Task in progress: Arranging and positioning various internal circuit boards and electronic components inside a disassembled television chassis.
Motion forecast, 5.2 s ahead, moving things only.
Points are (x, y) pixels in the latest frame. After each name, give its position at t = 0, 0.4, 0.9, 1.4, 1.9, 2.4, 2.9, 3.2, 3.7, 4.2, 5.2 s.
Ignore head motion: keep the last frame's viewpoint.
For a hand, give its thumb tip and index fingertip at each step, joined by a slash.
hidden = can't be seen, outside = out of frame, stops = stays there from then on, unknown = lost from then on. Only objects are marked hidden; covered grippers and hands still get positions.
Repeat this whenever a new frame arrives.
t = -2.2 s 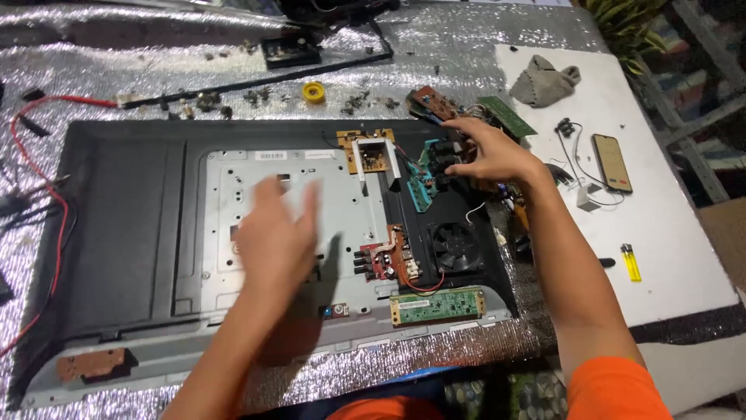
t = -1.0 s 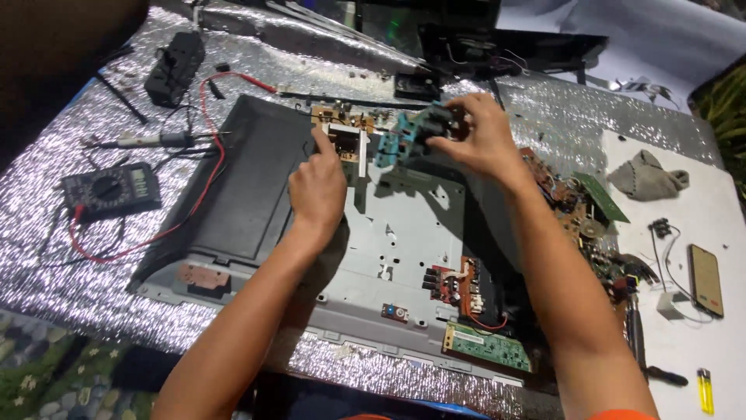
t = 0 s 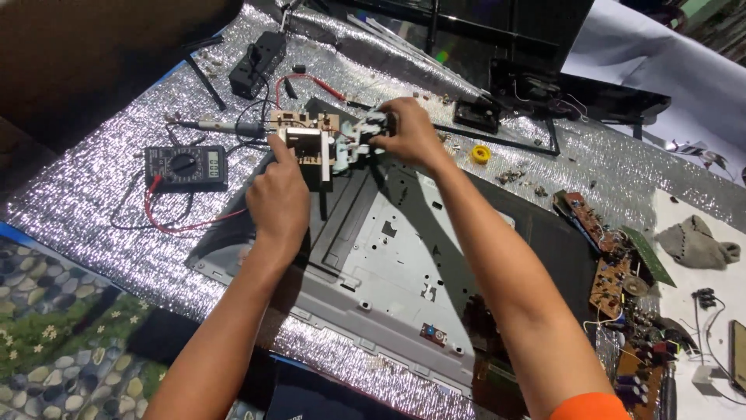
teal circuit board with black capacitors: (361, 138) (334, 140) (318, 126) (333, 143) (333, 143) (333, 143) (333, 143) (333, 143) (333, 143) (333, 143) (364, 139)
tan circuit board with silver heatsink: (305, 140) (281, 143) (319, 166) (345, 192) (381, 197) (390, 198) (395, 189) (401, 187) (410, 191) (420, 179) (422, 171)
left hand: (292, 155)/(271, 137) (270, 159)/(247, 143) (310, 184)/(291, 173) (359, 207)/(335, 199) (370, 217)/(345, 212) (362, 221)/(346, 210) (370, 209)/(352, 184) (367, 209)/(354, 182) (368, 208)/(354, 181) (374, 201)/(360, 169) (340, 105)/(321, 129)
right hand: (374, 142)/(379, 111) (348, 138)/(330, 112) (346, 126)/(325, 106) (371, 205)/(365, 180) (401, 175)/(393, 169) (413, 178)/(405, 170) (427, 184)/(423, 167) (429, 192)/(431, 179) (437, 209)/(437, 189) (440, 195)/(444, 185) (433, 190)/(438, 187)

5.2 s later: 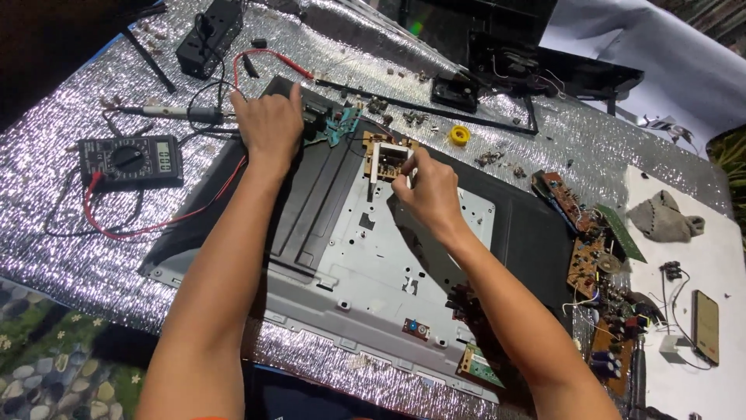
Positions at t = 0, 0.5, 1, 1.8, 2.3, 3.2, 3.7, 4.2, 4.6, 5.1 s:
teal circuit board with black capacitors: (326, 123) (329, 123) (326, 137) (308, 128) (315, 148) (305, 168) (296, 154) (299, 151) stops
tan circuit board with silver heatsink: (389, 159) (392, 157) (391, 160) (383, 145) (391, 149) (370, 202) stops
left hand: (297, 85)/(278, 112) (299, 91)/(285, 123) (293, 97)/(273, 129) (275, 81)/(251, 115) (271, 93)/(253, 141) (256, 117)/(242, 152) (246, 111)/(237, 146) stops
right hand: (403, 178)/(407, 174) (399, 184)/(404, 178) (394, 186)/(404, 168) (406, 165)/(411, 141) (430, 158)/(433, 147) (383, 185)/(384, 147) (381, 193)/(379, 159) (383, 197)/(369, 168) stops

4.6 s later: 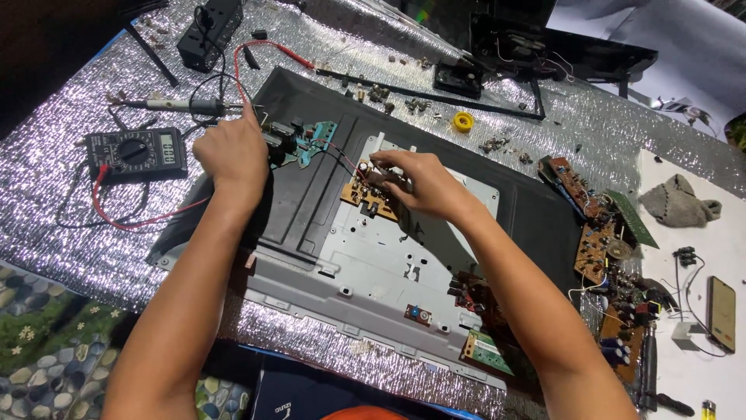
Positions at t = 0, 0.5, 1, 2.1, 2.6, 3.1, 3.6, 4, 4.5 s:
teal circuit board with black capacitors: (303, 141) (307, 140) (310, 133) (512, 151) (520, 157) (514, 152) (527, 164) (530, 167) (567, 185)
tan circuit board with silver heatsink: (373, 191) (373, 191) (375, 190) (521, 212) (504, 220) (502, 202) (505, 199) (516, 204) (528, 210)
left hand: (248, 106)/(240, 140) (250, 105)/(245, 137) (255, 97)/(251, 129) (487, 84)/(460, 123) (496, 93)/(472, 138) (495, 87)/(469, 131) (511, 98)/(483, 140) (518, 103)/(490, 145) (566, 128)/(578, 119)
right hand: (387, 182)/(373, 155) (390, 184)/(375, 157) (390, 184)/(377, 159) (530, 207)/(537, 188) (548, 214)/(541, 201) (518, 208)/(524, 209) (515, 210)/(525, 225) (521, 220)/(531, 232) (567, 208)/(595, 143)

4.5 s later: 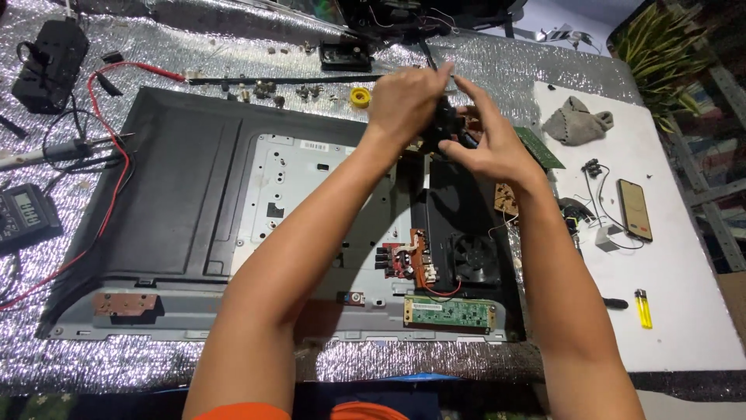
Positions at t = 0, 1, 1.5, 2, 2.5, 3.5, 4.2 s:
teal circuit board with black capacitors: (445, 126) (460, 190) (460, 195) (462, 195) (460, 202) (460, 191) (461, 194)
left hand: (429, 70)/(438, 58) (413, 122)/(389, 144) (400, 141)/(390, 163) (400, 148)/(393, 163) stops
right hand: (447, 148)/(454, 77) (456, 185)/(492, 197) (465, 194)/(503, 208) (466, 196)/(502, 212) (464, 204)/(498, 211) (465, 189)/(495, 201) (466, 193)/(499, 205)

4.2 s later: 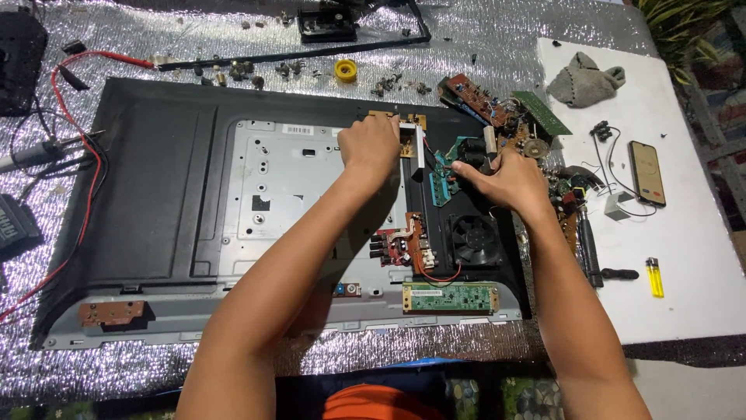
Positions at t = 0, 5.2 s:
tan circuit board with silver heatsink: (403, 136) (384, 127)
right hand: (460, 166)/(496, 176) (617, 143)/(626, 132)

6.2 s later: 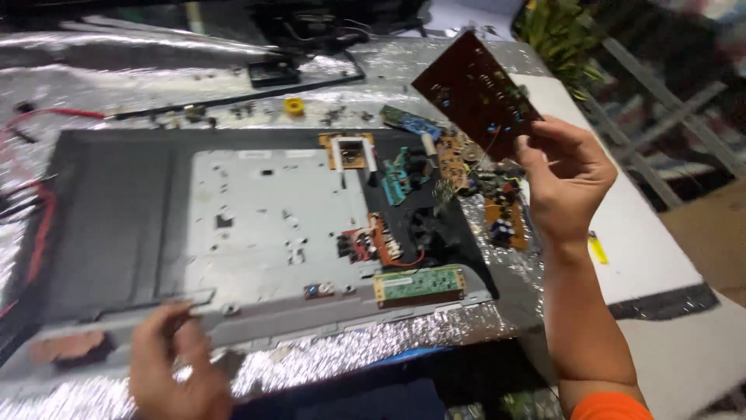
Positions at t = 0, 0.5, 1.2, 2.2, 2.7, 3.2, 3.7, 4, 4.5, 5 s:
large reddish-brown circuit board: (478, 94) (176, 228) (153, 216) (176, 210) (166, 221) (200, 194) (255, 117) (273, 129) (276, 168) (261, 165)
right hand: (522, 147)/(536, 130) (273, 243)/(271, 212) (239, 224)/(234, 200) (255, 214)/(255, 185) (245, 218)/(245, 192) (262, 192)/(264, 168) (303, 123)/(301, 101) (312, 128)/(309, 109) (318, 161)/(314, 140) (304, 174)/(295, 141)

